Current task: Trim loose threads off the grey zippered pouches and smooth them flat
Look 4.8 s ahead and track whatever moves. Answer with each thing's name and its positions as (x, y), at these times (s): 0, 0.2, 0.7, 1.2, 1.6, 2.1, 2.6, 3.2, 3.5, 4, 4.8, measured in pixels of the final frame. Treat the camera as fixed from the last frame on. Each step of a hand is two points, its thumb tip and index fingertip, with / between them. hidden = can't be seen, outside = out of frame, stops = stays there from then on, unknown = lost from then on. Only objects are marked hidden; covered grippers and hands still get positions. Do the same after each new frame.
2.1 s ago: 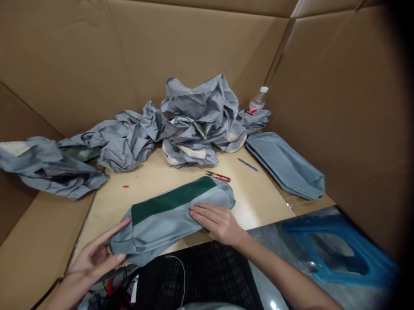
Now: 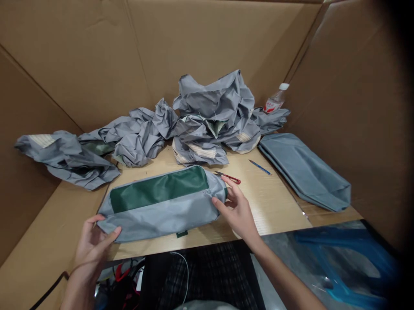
grey pouch with dark green panel: (162, 205) (160, 209) (157, 206) (154, 211) (155, 207) (157, 206) (164, 204) (165, 199) (165, 198) (164, 203) (165, 198)
left hand: (121, 227)/(104, 219) (115, 223)/(103, 215) (202, 221)/(187, 223) (191, 234)/(191, 248) (189, 235)/(186, 248) (194, 230)/(195, 239) (176, 236)/(168, 225) (172, 230)/(176, 230) (193, 230)/(196, 227) (189, 246)/(193, 246) (213, 191)/(207, 193)
right hand: (214, 197)/(221, 177) (212, 204)/(209, 186) (201, 211)/(203, 203) (190, 193)/(196, 197) (190, 184)/(195, 193) (200, 226)/(201, 211) (202, 221)/(214, 222) (208, 217)/(212, 223) (208, 223)/(211, 224) (208, 231)/(210, 236) (215, 214)/(215, 216)

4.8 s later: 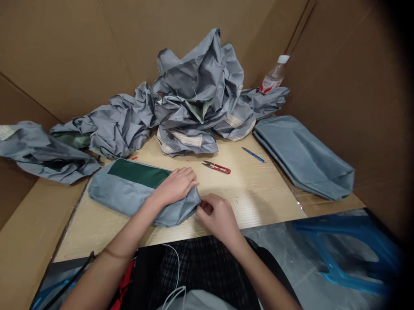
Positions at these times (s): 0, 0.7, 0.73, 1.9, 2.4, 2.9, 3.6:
grey pouch with dark green panel: (144, 191) (141, 192) (141, 192) (145, 195) (150, 196) stops
left hand: (198, 182)/(193, 184) (198, 181)/(194, 181) (198, 181)/(194, 180) (208, 223)/(207, 186) (128, 181)/(130, 167) (141, 188)/(135, 172) (148, 195)/(135, 172)
right hand: (199, 205)/(199, 208) (197, 199)/(204, 203) (197, 199)/(204, 203) (206, 193)/(209, 190) (146, 210)/(164, 173) (154, 213)/(169, 173) (153, 211)/(146, 203)

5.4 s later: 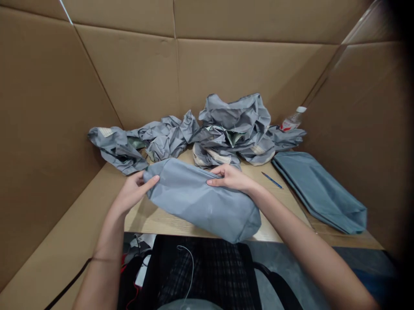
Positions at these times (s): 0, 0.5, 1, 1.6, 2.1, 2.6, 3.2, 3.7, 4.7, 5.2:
grey pouch with dark green panel: (201, 199) (194, 199) (196, 196) (191, 193) (191, 185) (193, 187) (194, 185) (200, 181) (188, 188) (187, 192)
left hand: (160, 175)/(158, 174) (157, 172)/(154, 174) (206, 227)/(214, 211) (212, 221)/(215, 214) (213, 214)/(214, 214) (218, 216)/(221, 213) (216, 212)/(221, 210) (214, 208)/(209, 207) (182, 213)/(182, 223) (193, 224)/(189, 230)
right hand: (205, 184)/(207, 186) (215, 196)/(211, 187) (214, 196)/(212, 185) (226, 192)/(220, 179) (226, 185)/(220, 180) (228, 183)/(223, 186) (230, 182)/(224, 179) (231, 182)/(226, 179) (218, 188)/(214, 182) (215, 201)/(219, 194)

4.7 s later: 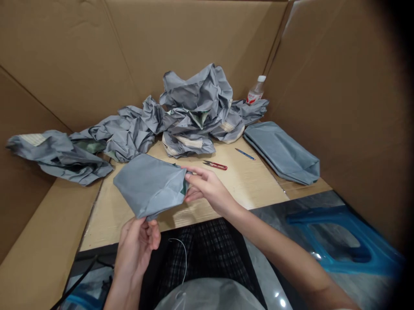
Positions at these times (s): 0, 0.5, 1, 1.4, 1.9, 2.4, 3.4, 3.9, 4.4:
grey pouch with dark green panel: (151, 184) (152, 194) (153, 192) (162, 190) (157, 189) (182, 178) (242, 196) (249, 200) (317, 148)
left hand: (149, 212)/(153, 222) (163, 221)/(163, 227) (188, 221)/(184, 218) (191, 211)/(194, 215) (186, 217)/(177, 207) (184, 196)/(172, 186) (181, 179)/(166, 157) (191, 177)/(181, 177) unknown
right hand: (184, 176)/(180, 170) (179, 191)/(186, 182) (195, 192)/(199, 185) (200, 184)/(205, 180) (201, 186)/(205, 185) (232, 201)/(225, 186) (283, 209)/(275, 193) (292, 198)/(285, 201) (379, 166)/(372, 170)

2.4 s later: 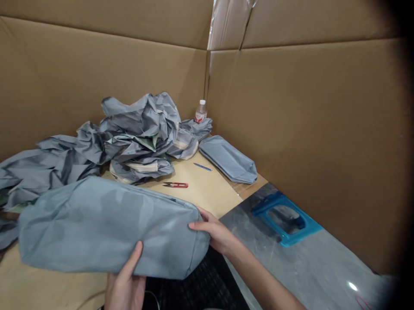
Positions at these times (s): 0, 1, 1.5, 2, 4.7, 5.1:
grey pouch with dark green panel: (114, 228) (179, 229) (187, 234) (251, 150) (215, 164) (215, 164)
inside-out grey pouch with pale green panel: (6, 232) hidden hidden hidden outside outside
left hand: (138, 237)/(125, 227) (130, 217)/(111, 194) (146, 210)/(136, 212) unknown
right hand: (190, 225)/(184, 209) (234, 216)/(228, 201) (237, 205)/(235, 208) (281, 163)/(280, 166) outside outside

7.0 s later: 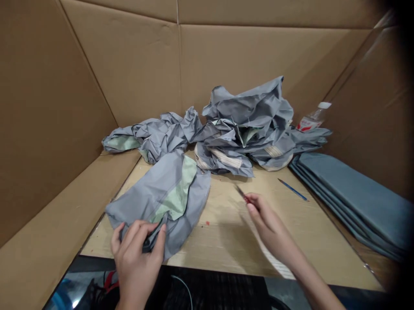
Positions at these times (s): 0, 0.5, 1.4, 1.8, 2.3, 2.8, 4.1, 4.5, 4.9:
inside-out grey pouch with pale green panel: (162, 203) (161, 202) (171, 197) stops
red thread snips: (245, 196) (178, 195) (179, 210) (175, 213) stops
left hand: (163, 226)/(159, 233) (160, 221)/(159, 228) (154, 226)/(155, 225) (153, 227)/(155, 225) (154, 226)/(155, 224) (155, 225)/(156, 223) (156, 224)/(161, 211) stops
right hand: (249, 202)/(244, 198) (173, 198)/(174, 211) (182, 216)/(180, 209) (177, 220)/(174, 218) (176, 220)/(173, 220) (175, 219)/(174, 224) (175, 220)/(174, 226) (176, 220)/(175, 227) (175, 222)/(176, 230)

